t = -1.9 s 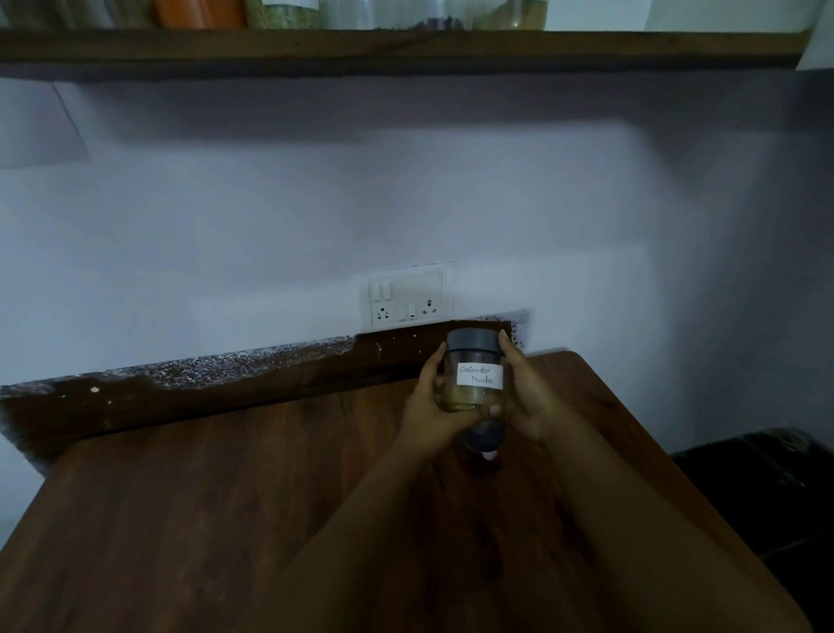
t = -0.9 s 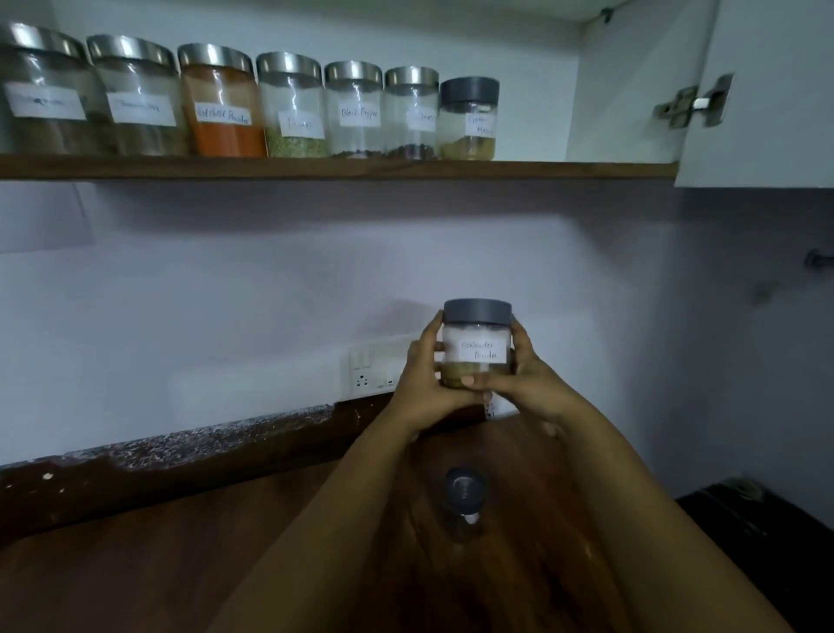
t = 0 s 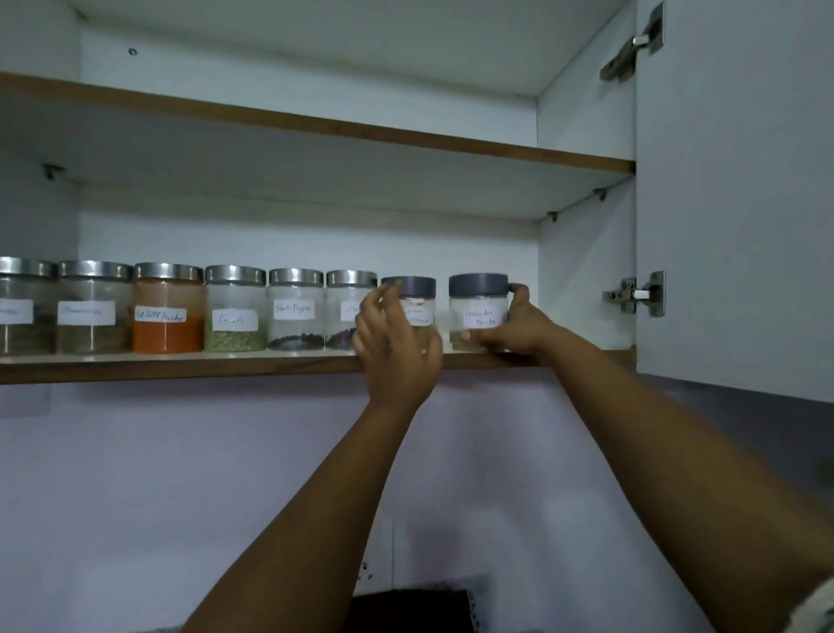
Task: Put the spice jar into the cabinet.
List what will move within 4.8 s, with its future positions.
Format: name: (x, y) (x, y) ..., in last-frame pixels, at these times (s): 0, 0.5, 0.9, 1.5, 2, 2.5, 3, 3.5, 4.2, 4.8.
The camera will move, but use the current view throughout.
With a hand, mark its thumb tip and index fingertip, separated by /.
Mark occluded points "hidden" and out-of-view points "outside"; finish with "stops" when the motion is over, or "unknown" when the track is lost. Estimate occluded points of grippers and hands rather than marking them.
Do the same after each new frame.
grey-lidded coriander powder jar: (478, 312) (464, 315) stops
left hand: (433, 329)/(399, 285) (421, 343)/(410, 340) (419, 342)/(409, 343) (423, 347)/(410, 354) (400, 606)/(366, 548) outside outside outside outside outside/(349, 623)
right hand: (461, 336)/(503, 286) (454, 337)/(491, 288) (455, 340)/(490, 287) (460, 338)/(503, 286) (448, 605)/(456, 535) outside outside outside outside/(344, 627) (379, 561)/(369, 578)

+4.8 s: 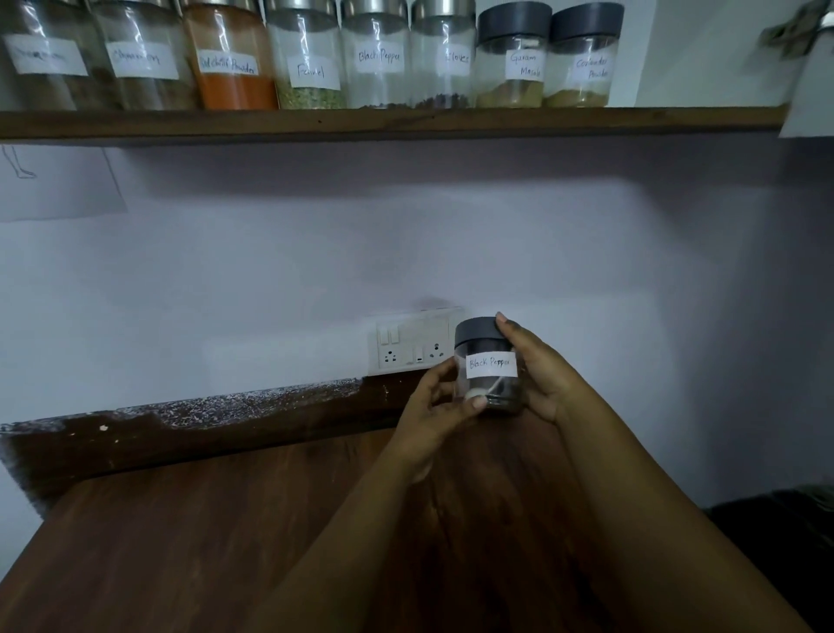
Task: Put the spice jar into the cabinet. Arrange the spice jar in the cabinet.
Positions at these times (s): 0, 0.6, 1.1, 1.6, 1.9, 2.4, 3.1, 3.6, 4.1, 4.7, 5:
grey-lidded black pepper jar: (487, 367) (586, 258) outside (664, 56) (659, 58) (656, 60) (653, 45) stops
steel-lidded brown spice jar: (147, 55) (147, 55) (147, 55) (147, 55) (147, 55) (147, 55) (147, 55) (147, 55) (138, 53) (178, 79) (184, 82)
steel-lidded cinnamon jar: (55, 55) (55, 55) (55, 55) (55, 55) (55, 55) (55, 55) (55, 55) (48, 51) (42, 47) (117, 78) (127, 79)
left hand: (490, 402)/(464, 363) (577, 306)/(543, 246) (669, 69)/(650, 14) (608, 111)/(580, 118) (608, 111)/(579, 120) (606, 112)/(577, 121) (506, 127)/(487, 78) outside outside (92, 26)/(96, 19) (105, 30)/(101, 18)
right hand: (495, 316)/(477, 334) (547, 304)/(586, 241) (677, 54)/outside (638, 95)/(658, 76) (637, 97)/(648, 82) (642, 93)/(695, 68) (518, 136)/(512, 115) (181, 33)/outside outside (154, 24)/(149, 12) (139, 17)/(148, 11)

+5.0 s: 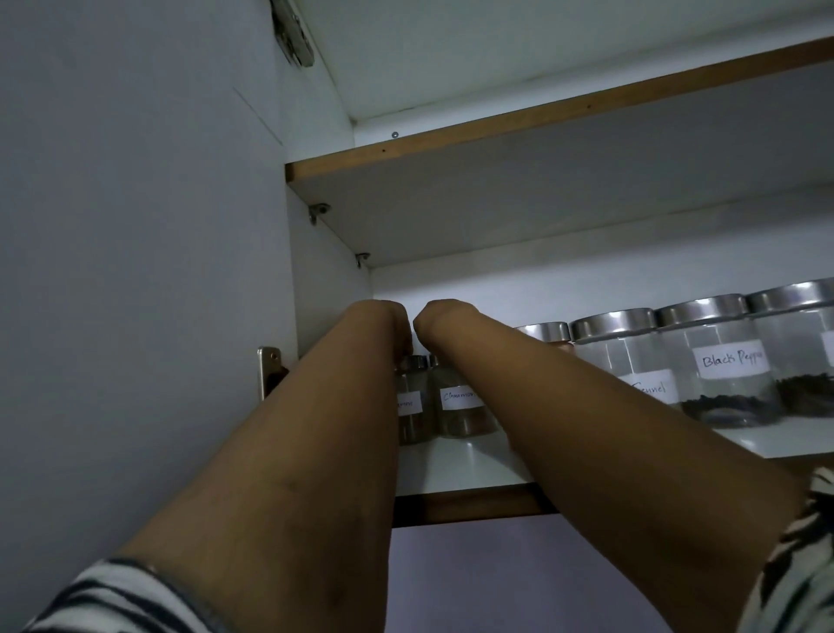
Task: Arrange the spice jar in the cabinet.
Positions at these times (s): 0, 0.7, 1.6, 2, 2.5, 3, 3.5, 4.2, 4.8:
steel-lidded cloves jar: (804, 350) (804, 350) (804, 350) (804, 350) (804, 350) (804, 350) (791, 353) (717, 360) (748, 366)
steel-lidded black pepper jar: (719, 362) (719, 362) (719, 362) (719, 362) (719, 362) (719, 362) (712, 363) (656, 366) (686, 351)
steel-lidded fennel jar: (628, 359) (628, 359) (611, 377) (585, 376) (592, 370) stops
steel-lidded red chilli powder jar: (549, 335) (549, 335) (533, 387) (524, 385) stops
left hand: (397, 362)/(392, 351) (440, 313)/(434, 319) (543, 330)/(533, 327) (528, 340)/(522, 335) (537, 326)/(520, 299) (648, 271)/(645, 279) (717, 311)/(686, 302) (655, 331)/(638, 322) (695, 302)/(677, 291)
right hand: (433, 350)/(436, 343) (460, 295)/(455, 297) (593, 312)/(573, 317) (565, 332)/(567, 326) (562, 293)/(528, 280) (716, 222)/(711, 224) (780, 277)/(738, 285) (715, 307)/(684, 304) outside/(789, 225)

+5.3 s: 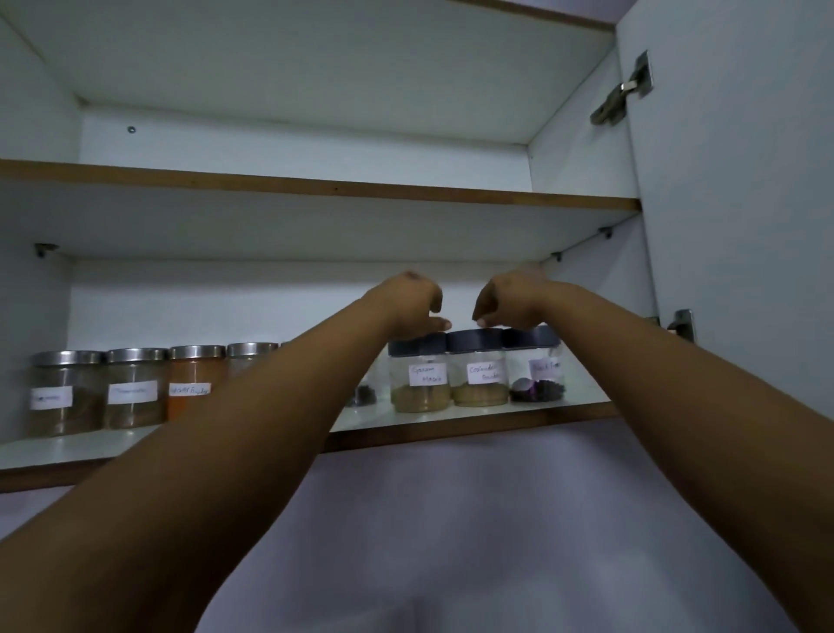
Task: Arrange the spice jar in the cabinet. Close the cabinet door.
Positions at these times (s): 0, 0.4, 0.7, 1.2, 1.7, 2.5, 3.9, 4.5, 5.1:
grey-lidded coriander powder jar: (477, 368) (465, 369) (449, 369) stops
grey-lidded black pepper jar: (534, 364) (534, 364) (534, 364) (534, 364) (534, 364) (491, 364) (539, 366) stops
grey-lidded garam masala jar: (420, 373) (413, 374) (401, 373) stops
wooden cabinet door with white inside and small mark: (740, 209) (740, 209) (740, 209) (740, 209) (740, 209) (740, 209) (740, 209) outside outside
left hand: (452, 320)/(435, 307) (423, 342)/(409, 343) (410, 351)/(402, 348) (432, 328)/(418, 297) (478, 389)/(479, 416) (493, 391)/(488, 416) outside/(719, 367) unknown
right hand: (478, 320)/(475, 315) (460, 336)/(453, 335) (455, 347)/(445, 341) (448, 309)/(431, 270) (524, 341)/(517, 336) (484, 341)/(480, 334) outside unknown

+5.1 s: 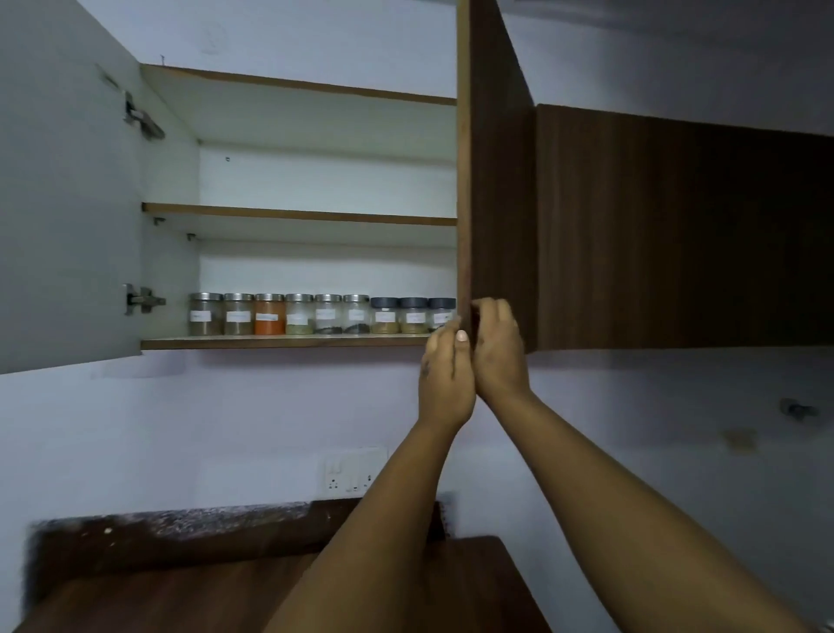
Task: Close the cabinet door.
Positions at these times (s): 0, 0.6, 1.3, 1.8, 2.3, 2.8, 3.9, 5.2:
wooden cabinet door with white inside and small mark: (495, 189) (437, 231) (426, 245) (389, 224) stops
plain wooden cabinet door with white inside: (68, 196) (68, 196) (68, 196) (68, 196) (68, 196) (68, 196) (268, 193) (240, 210)
left hand: (460, 331)/(465, 315) (361, 314)/(366, 317) (365, 326)/(365, 322) (334, 343)/(320, 319) (156, 357)/(127, 319) outside (281, 358)/(285, 326) (325, 353)/(330, 324)
right hand: (470, 317)/(471, 307) (356, 341)/(364, 304) (355, 342)/(371, 309) (343, 351)/(357, 325) (165, 363)/(188, 312) outside (287, 351)/(313, 318) (360, 355)/(364, 319)

